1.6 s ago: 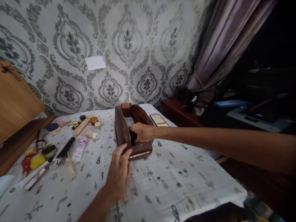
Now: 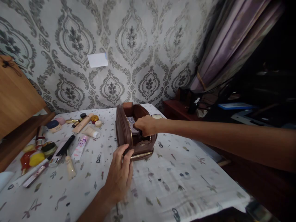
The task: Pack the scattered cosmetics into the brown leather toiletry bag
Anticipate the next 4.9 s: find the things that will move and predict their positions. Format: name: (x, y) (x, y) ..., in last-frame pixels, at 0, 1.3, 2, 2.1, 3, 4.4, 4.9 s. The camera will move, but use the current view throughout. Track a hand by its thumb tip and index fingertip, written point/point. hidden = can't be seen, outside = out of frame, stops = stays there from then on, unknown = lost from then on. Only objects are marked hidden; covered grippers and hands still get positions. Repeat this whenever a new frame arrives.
right hand: (144, 134)/(137, 129) (142, 132)/(137, 130) (148, 139)/(139, 138) (148, 140)/(139, 137) (146, 139)/(139, 136) (136, 134)/(132, 131) (137, 133)/(134, 131)

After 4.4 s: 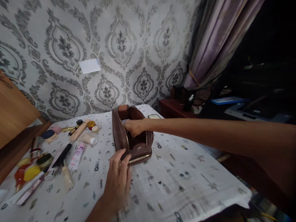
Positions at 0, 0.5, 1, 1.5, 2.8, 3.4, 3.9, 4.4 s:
black tube with silver cap: (62, 158) (62, 158) (62, 158) (62, 158) (62, 158) (62, 158) (62, 158) (65, 149)
left hand: (126, 166)/(131, 154) (126, 166)/(131, 155) (125, 167)/(131, 155) (125, 166)/(131, 155) (134, 217)/(140, 203) unknown
right hand: (132, 137)/(128, 134) (134, 136)/(130, 134) (134, 137)/(126, 131) (138, 122)/(139, 126) unknown

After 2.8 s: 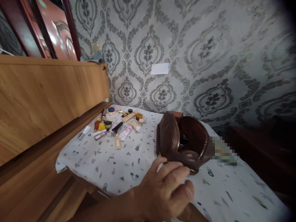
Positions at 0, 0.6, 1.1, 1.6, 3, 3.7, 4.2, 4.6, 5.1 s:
black tube with silver cap: (117, 128) (117, 128) (117, 128) (120, 124) (147, 150) (144, 153) (142, 139) (165, 119) (190, 125)

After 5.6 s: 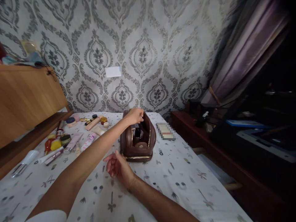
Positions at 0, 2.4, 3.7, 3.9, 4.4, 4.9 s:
beige tube with silver cap: (78, 157) (78, 157) hidden hidden (95, 154) (98, 156)

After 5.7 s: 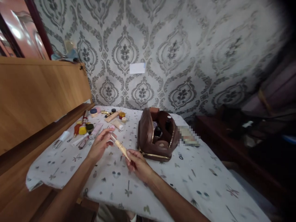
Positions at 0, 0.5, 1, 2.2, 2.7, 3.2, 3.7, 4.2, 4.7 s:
beige tube with silver cap: (120, 147) (123, 139) (126, 126) (124, 143) (127, 130) (159, 120) (169, 126) (168, 131) (167, 130)
left hand: (111, 133)/(114, 131) (116, 127)/(116, 127) (118, 118)/(117, 116) (117, 130)/(116, 129) (118, 120)/(117, 117) (153, 111)/(153, 110) (168, 117)/(170, 117) (168, 125)/(168, 125) (168, 123)/(169, 124)
right hand: (127, 151)/(125, 157) (133, 144)/(128, 154) (134, 142)/(128, 152) (131, 149)/(129, 147) (134, 142)/(128, 149) stops

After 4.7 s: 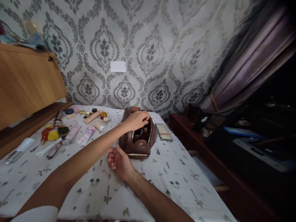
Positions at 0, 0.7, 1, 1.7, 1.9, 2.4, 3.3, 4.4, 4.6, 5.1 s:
slim white tube: (48, 148) (48, 148) (48, 148) (48, 148) (48, 148) (48, 148) (52, 143) (55, 147) (55, 147) (61, 138)
left hand: (146, 121)/(147, 122) (140, 119)/(148, 123) (139, 119)/(146, 123) (141, 120)/(148, 122) (141, 120)/(148, 122) (133, 119)/(141, 119) (52, 144)/(55, 143) (61, 150)/(61, 143) (60, 150)/(61, 145) (65, 140)/(67, 138)
right hand: (116, 142)/(108, 152) (115, 143)/(107, 152) (115, 142)/(107, 152) (115, 143)/(107, 152) (115, 143)/(107, 152) (114, 144)/(107, 152) (111, 146)/(105, 151) (111, 146)/(105, 151) stops

